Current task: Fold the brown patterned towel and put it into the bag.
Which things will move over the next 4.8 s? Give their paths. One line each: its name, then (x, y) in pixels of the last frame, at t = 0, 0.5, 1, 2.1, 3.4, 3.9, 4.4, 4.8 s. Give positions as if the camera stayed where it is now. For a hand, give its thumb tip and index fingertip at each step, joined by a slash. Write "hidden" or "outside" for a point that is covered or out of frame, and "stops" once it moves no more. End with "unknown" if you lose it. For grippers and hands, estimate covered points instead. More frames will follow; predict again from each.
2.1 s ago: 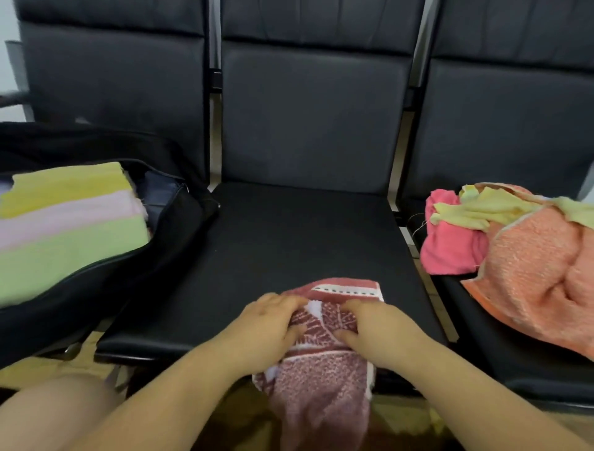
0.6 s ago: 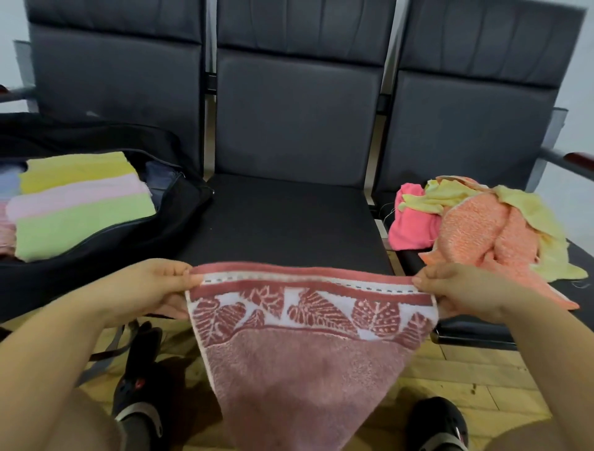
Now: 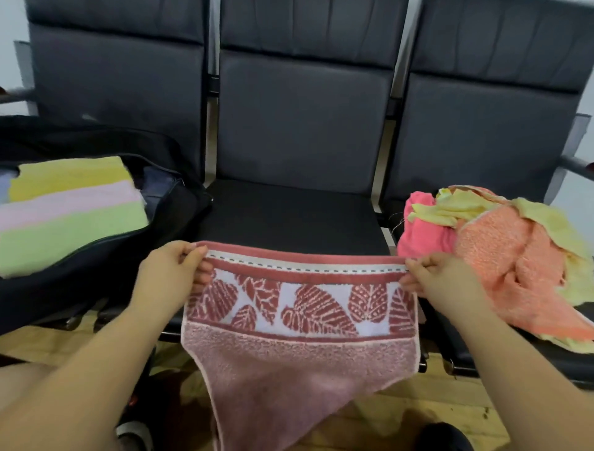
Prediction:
pinkish-brown leaf-patterned towel: (297, 346) (301, 311) (303, 266) (304, 282) (304, 319) (306, 313) (304, 314) (300, 302)
left hand: (201, 246)/(207, 256) (276, 262)/(247, 232) (287, 222)/(263, 201) (256, 267)/(241, 233) (207, 322)/(223, 287) (207, 247)/(205, 260) (215, 223)/(200, 237) (223, 204)/(218, 216)
right hand: (405, 261)/(408, 274) (333, 258)/(364, 230) (331, 223)/(347, 210) (358, 257)/(360, 238) (405, 344)/(392, 315) (421, 302)/(414, 299) (421, 241)/(427, 253) (406, 217)/(398, 227)

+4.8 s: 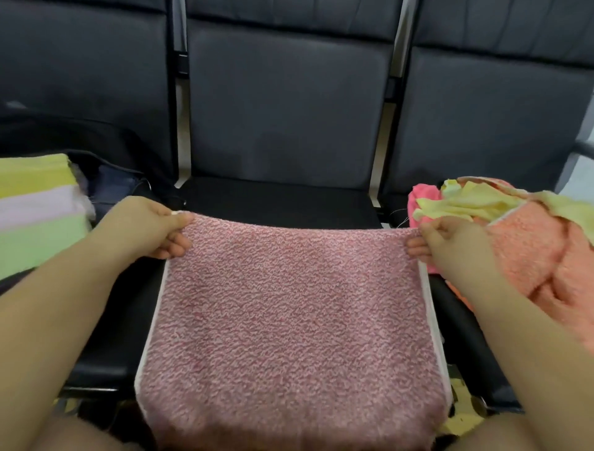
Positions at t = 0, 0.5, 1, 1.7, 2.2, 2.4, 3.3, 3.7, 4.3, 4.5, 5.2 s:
pinkish-brown leaf-patterned towel: (295, 335) (298, 314) (301, 296) (306, 266) (307, 268) (308, 278) (312, 296) (310, 283) (295, 314) (291, 313) (290, 267)
left hand: (192, 214)/(187, 229) (255, 288)/(232, 257) (252, 295)/(224, 272) (210, 295)/(184, 303) (187, 229)/(187, 244) (190, 290)/(184, 306) (189, 341)/(158, 352) (160, 279)/(164, 273) (109, 125)/(111, 121) (158, 200)/(165, 194) (176, 183)/(185, 179)
right hand: (420, 222)/(411, 234) (336, 290)/(351, 245) (334, 300)/(360, 259) (391, 311)/(416, 310) (430, 255)/(425, 261) (430, 312)/(432, 321) (430, 366)/(436, 370) (464, 297)/(455, 293) (473, 168)/(475, 162) (421, 213)/(420, 200) (399, 198)/(391, 189)

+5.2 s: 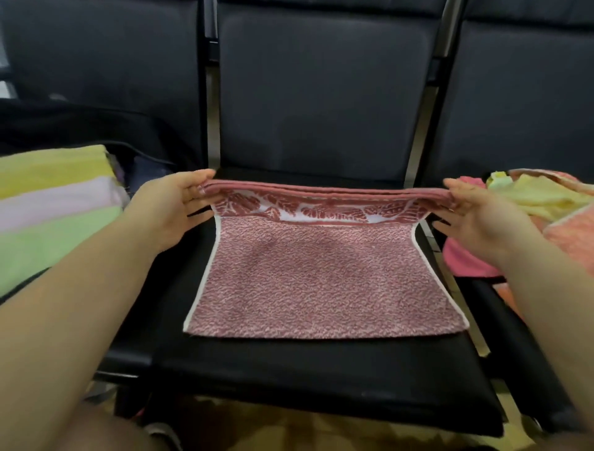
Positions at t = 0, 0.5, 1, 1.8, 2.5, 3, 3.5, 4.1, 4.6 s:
pinkish-brown leaf-patterned towel: (323, 265) (319, 291) (303, 289) (267, 324) (361, 279) (367, 309) (370, 313) (382, 342) (382, 303)
left hand: (208, 175)/(217, 171) (206, 299)/(204, 310) (199, 339)/(196, 320) (191, 326)/(188, 303) (331, 192)/(332, 184) (342, 273)/(330, 254) (361, 308)/(355, 271) (340, 408)/(343, 337) (331, 266)/(328, 293)
right hand: (446, 193)/(437, 183) (442, 309)/(442, 315) (295, 316)/(288, 318) (258, 328)/(271, 295) (423, 262)/(433, 263) (443, 289)/(443, 274) (372, 322)/(384, 282) (428, 429)/(411, 333) (429, 302)/(432, 292)

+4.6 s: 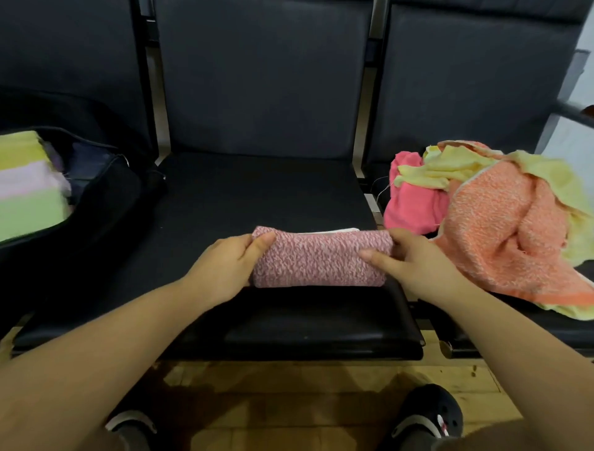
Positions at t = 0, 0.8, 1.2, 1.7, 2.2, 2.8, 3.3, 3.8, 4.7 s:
pinkish-brown leaf-patterned towel: (320, 259) (308, 258) (293, 273) (286, 350) (141, 342) outside outside outside outside
left hand: (272, 229)/(273, 256) (281, 232)/(250, 244) (298, 245)/(292, 237) (283, 347)/(276, 306) (199, 289)/(185, 281) outside outside outside outside
right hand: (358, 252)/(364, 247) (319, 230)/(335, 246) (305, 250)/(307, 236) (292, 342)/(310, 309) (198, 306)/(233, 291) outside outside outside outside

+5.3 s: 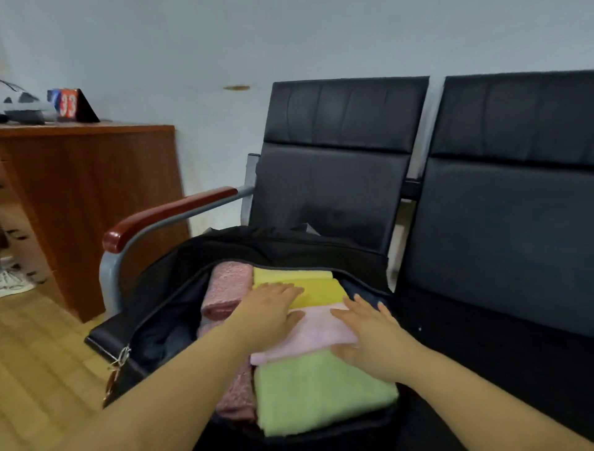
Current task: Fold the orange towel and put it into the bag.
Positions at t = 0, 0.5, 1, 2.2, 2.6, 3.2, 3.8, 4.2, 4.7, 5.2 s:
left hand: (309, 304)/(303, 286) outside outside outside outside outside/(590, 414) outside outside outside outside
right hand: (328, 341)/(326, 302) outside outside unknown

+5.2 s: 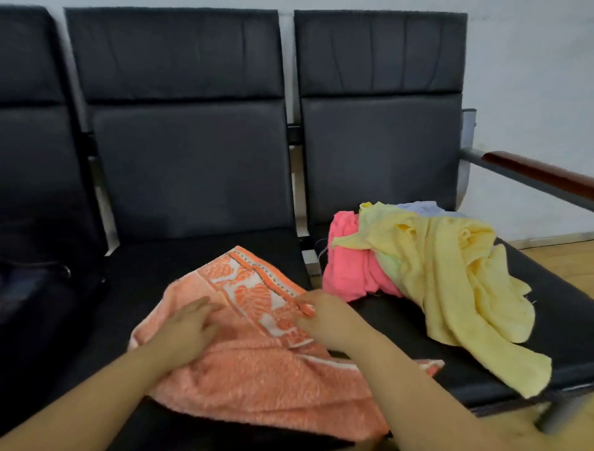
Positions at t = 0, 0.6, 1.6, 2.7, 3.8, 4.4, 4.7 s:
orange leaf-patterned towel: (260, 353) outside outside (217, 390) (227, 310) (222, 356) (220, 375)
left hand: (222, 320)/(224, 301) (156, 391)/(138, 415) outside/(48, 442) (180, 344)/(151, 314) (184, 254)/(179, 268) (125, 333)/(124, 322) (104, 389)/(87, 396)
right hand: (288, 315)/(288, 303) (265, 380)/(286, 375) (274, 435)/(272, 402) (249, 325)/(271, 288) (252, 250)/(261, 248) (280, 307)/(295, 284) (301, 348)/(323, 332)

